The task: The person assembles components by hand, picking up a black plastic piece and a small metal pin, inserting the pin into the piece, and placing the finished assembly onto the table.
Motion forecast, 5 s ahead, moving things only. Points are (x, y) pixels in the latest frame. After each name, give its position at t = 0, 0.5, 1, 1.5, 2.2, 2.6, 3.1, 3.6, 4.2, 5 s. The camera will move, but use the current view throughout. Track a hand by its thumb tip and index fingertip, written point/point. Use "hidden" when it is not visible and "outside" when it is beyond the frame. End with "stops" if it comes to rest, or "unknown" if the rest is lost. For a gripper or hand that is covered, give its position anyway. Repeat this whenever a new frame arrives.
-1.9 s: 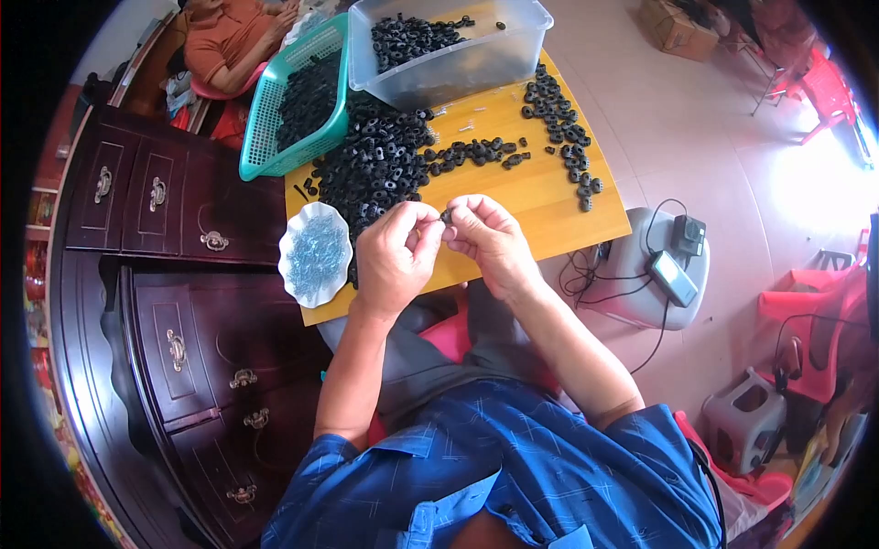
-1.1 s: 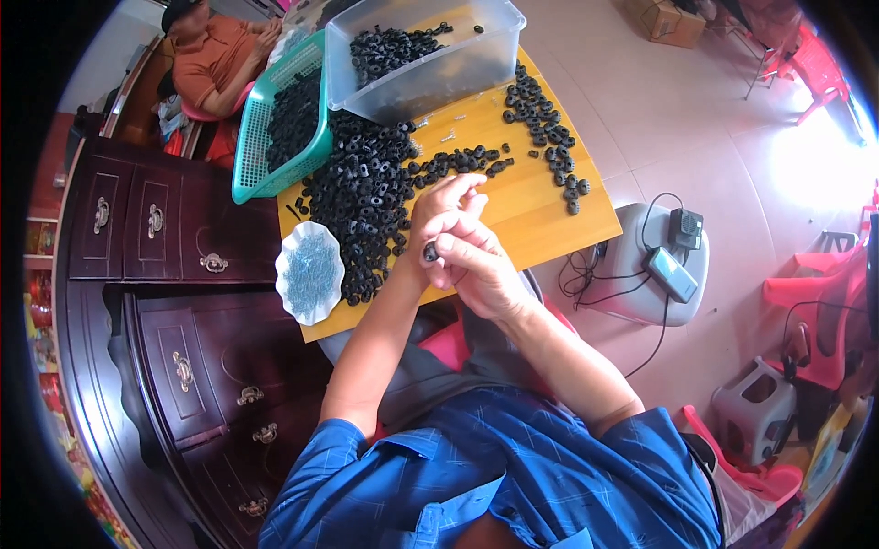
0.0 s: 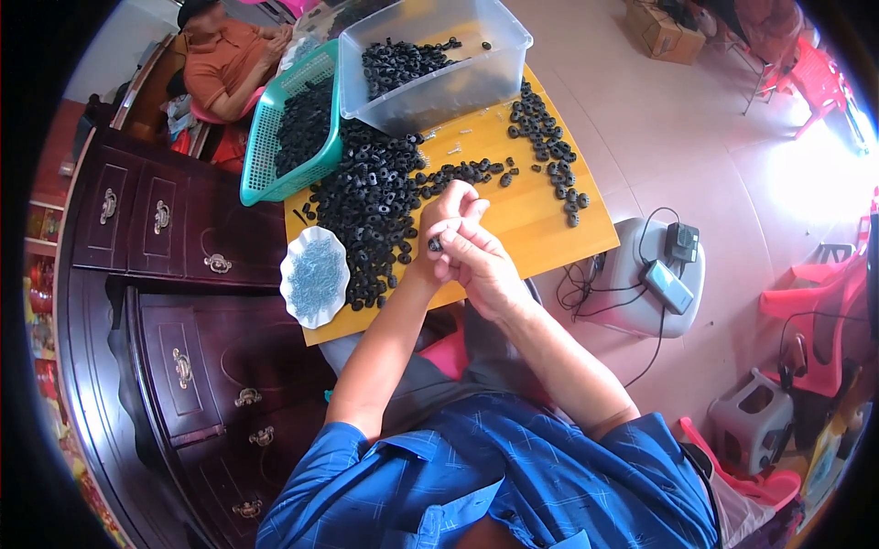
black oval plastic piece: (434, 244) (433, 237) (422, 256) (419, 262) hidden hidden (421, 251) (423, 261) (425, 252) hidden
left hand: (481, 204)/(471, 203) (404, 237)/(405, 232) (413, 259)/(411, 255) (411, 265)/(408, 263) (404, 275)/(403, 278) (411, 262)/(414, 250) (423, 263)/(417, 235) (426, 267)/(421, 251) (432, 264)/(425, 244) (313, 149)/(300, 120)
right hand: (448, 231)/(435, 236) (445, 231)/(433, 229) (433, 250)/(426, 247) (428, 256)/(425, 255) (415, 269)/(417, 273) (425, 258)/(422, 262) (436, 247)/(433, 253) (438, 250)/(435, 257) (438, 247)/(434, 252) (415, 274)/(415, 277)

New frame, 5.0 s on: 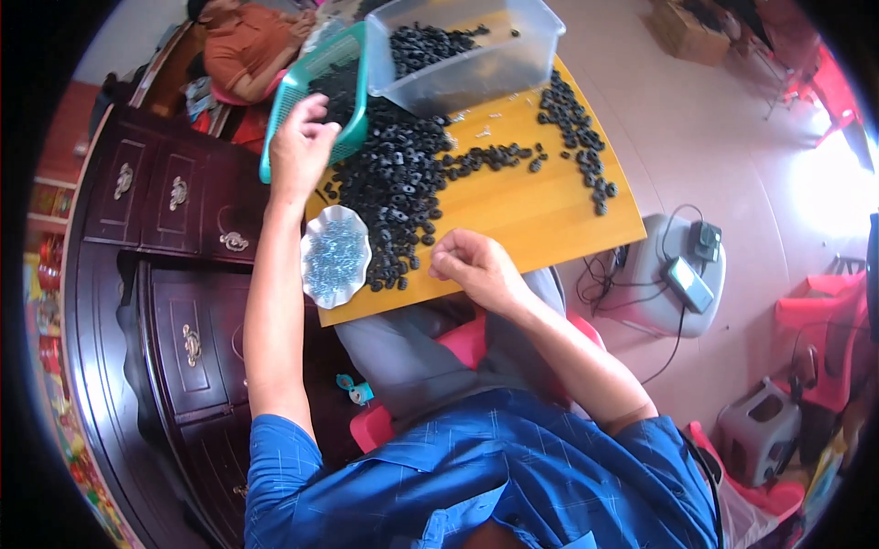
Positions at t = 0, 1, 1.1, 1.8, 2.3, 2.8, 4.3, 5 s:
black oval plastic piece: hidden hidden hidden (457, 209) (467, 217) (474, 210) (459, 230) (455, 230)
left hand: (336, 127)/(324, 98) (526, 179)/(519, 172) (528, 179)/(522, 173) (450, 204)/(458, 199) (473, 138)/(471, 128) (495, 117)/(490, 113) (427, 236)/(429, 229) (432, 231)/(436, 225)
right hand: (437, 257)/(437, 261) (431, 306)/(439, 307) (433, 305)/(441, 306) (465, 214)/(454, 224) (481, 205)/(470, 214) (489, 202)/(474, 208) (456, 235)/(452, 229) (458, 228)/(452, 218)

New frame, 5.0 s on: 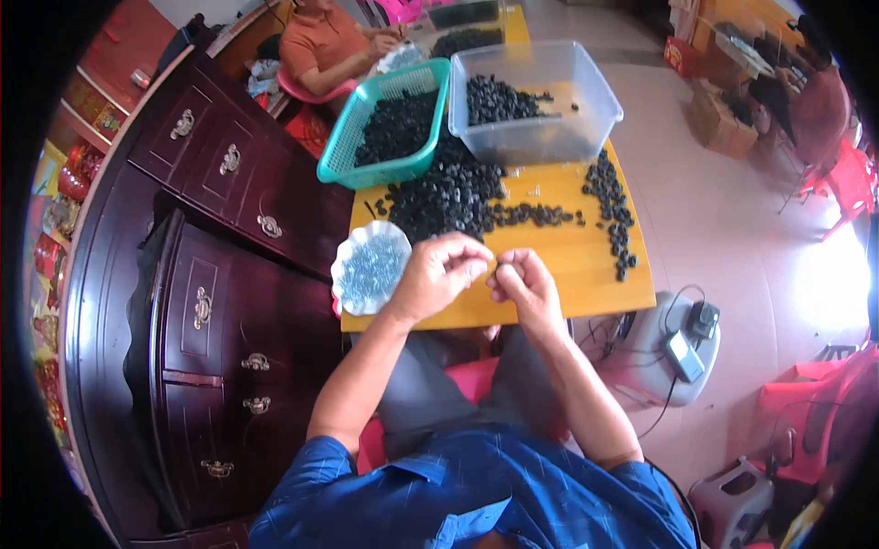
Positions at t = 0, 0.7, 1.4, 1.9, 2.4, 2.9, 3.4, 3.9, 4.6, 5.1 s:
left hand: (483, 263)/(488, 259) (488, 263)/(494, 261) (573, 235)/(576, 218) (566, 240)/(562, 236) (499, 249)/(498, 248) (465, 250)/(472, 251) (477, 261)/(478, 262) (479, 272)/(477, 274) (492, 264)/(490, 256) (496, 280)/(494, 251)
right hand: (504, 266)/(499, 257) (499, 270)/(489, 264) (510, 273)/(495, 272) (502, 272)/(487, 273) (509, 266)/(497, 267) (504, 264)/(493, 263) (494, 271)/(485, 270) (491, 277)/(485, 280) (503, 268)/(491, 272) (504, 267)/(494, 271)

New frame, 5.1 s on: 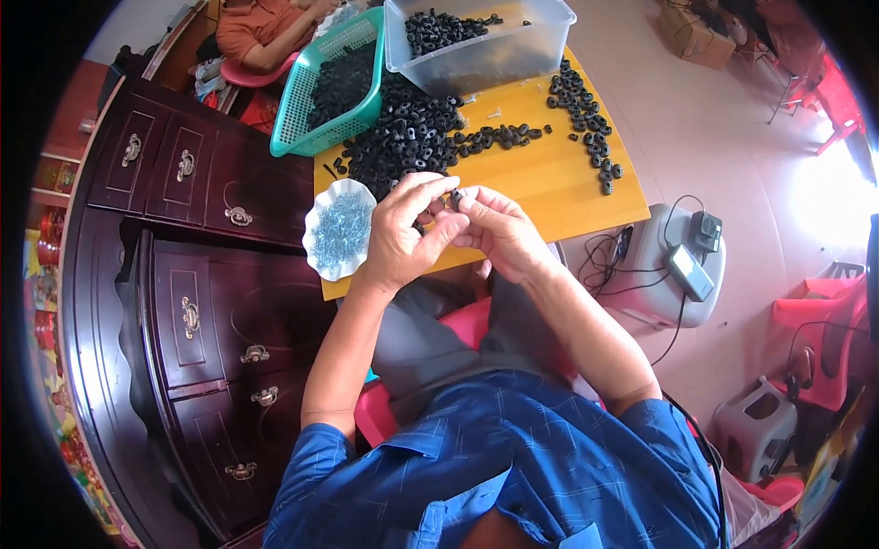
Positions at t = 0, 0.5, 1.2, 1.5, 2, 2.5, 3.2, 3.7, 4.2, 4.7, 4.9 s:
black oval plastic piece: (456, 200) (457, 203) (437, 205) hidden hidden hidden hidden hidden hidden hidden hidden
left hand: (461, 215)/(452, 184) (457, 215)/(457, 185) (440, 216)/(436, 197) (335, 101)/(323, 86) (421, 225)/(429, 218) (426, 267)/(433, 262) (424, 272)/(428, 260) (421, 271)/(428, 267) (426, 272)/(431, 266) (429, 266)/(436, 262) (428, 266)/(435, 261)
right hand: (469, 200)/(459, 205) (473, 198)/(463, 202) (454, 218)/(448, 225) (458, 214)/(454, 213) (544, 133)/(543, 124) (542, 140)/(549, 131) (429, 266)/(431, 258) (588, 144)/(590, 137) (589, 140)/(592, 137) stops

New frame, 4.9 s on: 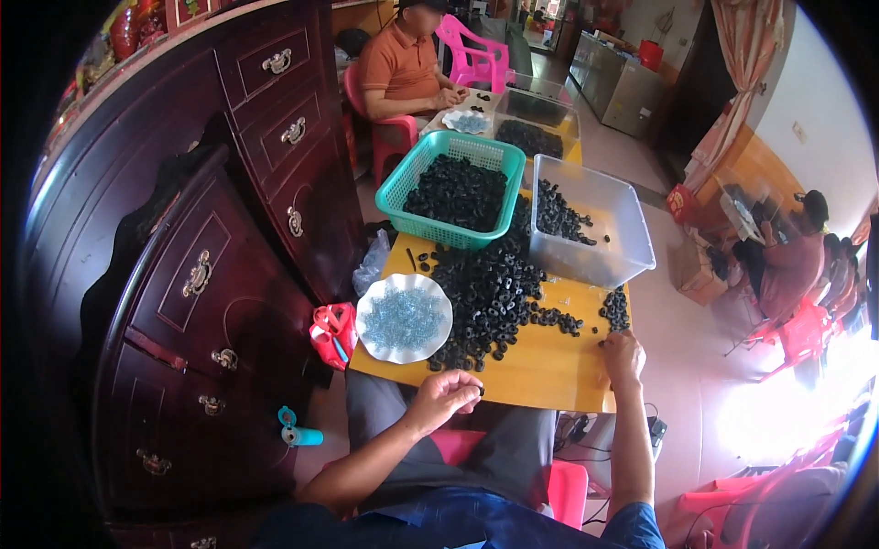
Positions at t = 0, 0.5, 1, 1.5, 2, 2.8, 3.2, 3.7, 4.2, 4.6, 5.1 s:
small black plastic insert: (600, 343) (600, 343) (600, 343) (600, 343) (600, 343) (600, 343) (570, 354) (518, 370) (482, 382) (480, 382) hidden
left hand: (476, 389)/(480, 388) (477, 388)/(480, 386) (465, 374)/(473, 375) (462, 375)/(472, 375) (465, 376)/(473, 376) (459, 377)/(470, 380) (458, 376)/(468, 379) (465, 376)/(472, 379) stops
right hand: (610, 342)/(609, 343) (622, 331)/(625, 333) (508, 371)/(507, 370) (487, 383)/(486, 377) (483, 383)/(484, 381) (609, 338)/(612, 335) (601, 342)/(606, 338) (527, 367)/(520, 365) (489, 381)/(484, 378) (488, 382)/(484, 378) (479, 384)/(481, 385)

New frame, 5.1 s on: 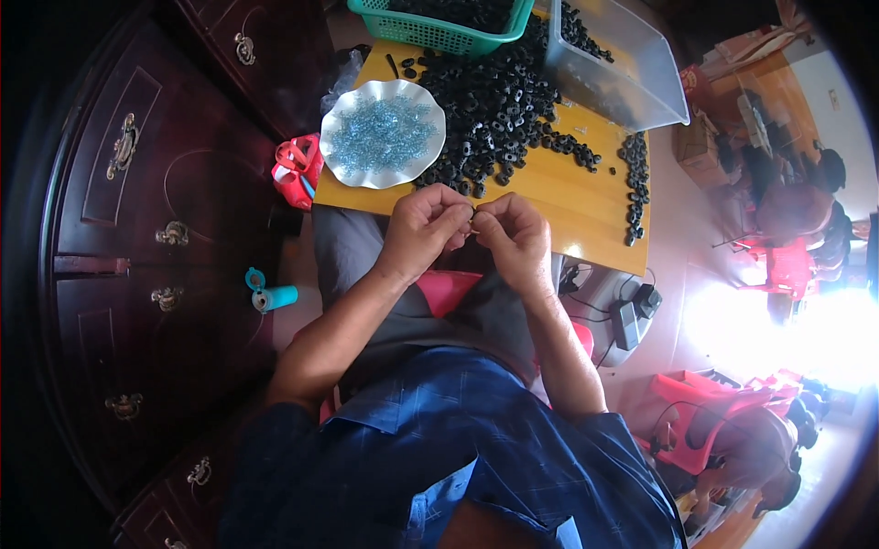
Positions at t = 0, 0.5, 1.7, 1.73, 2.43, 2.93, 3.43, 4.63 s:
left hand: (466, 208)/(468, 210) (467, 212)/(466, 214) (463, 221)/(471, 197) (460, 218)/(469, 195) (467, 230)/(472, 211) (471, 238)/(475, 224) (468, 240)/(472, 228) (474, 236)/(478, 210)
right hand: (480, 216)/(482, 218) (477, 218)/(475, 218) (476, 203)/(458, 222) (472, 206)/(457, 224) (525, 37)/(527, 33) (595, 127)/(596, 129) (582, 132)/(588, 132) (527, 188)/(526, 183)

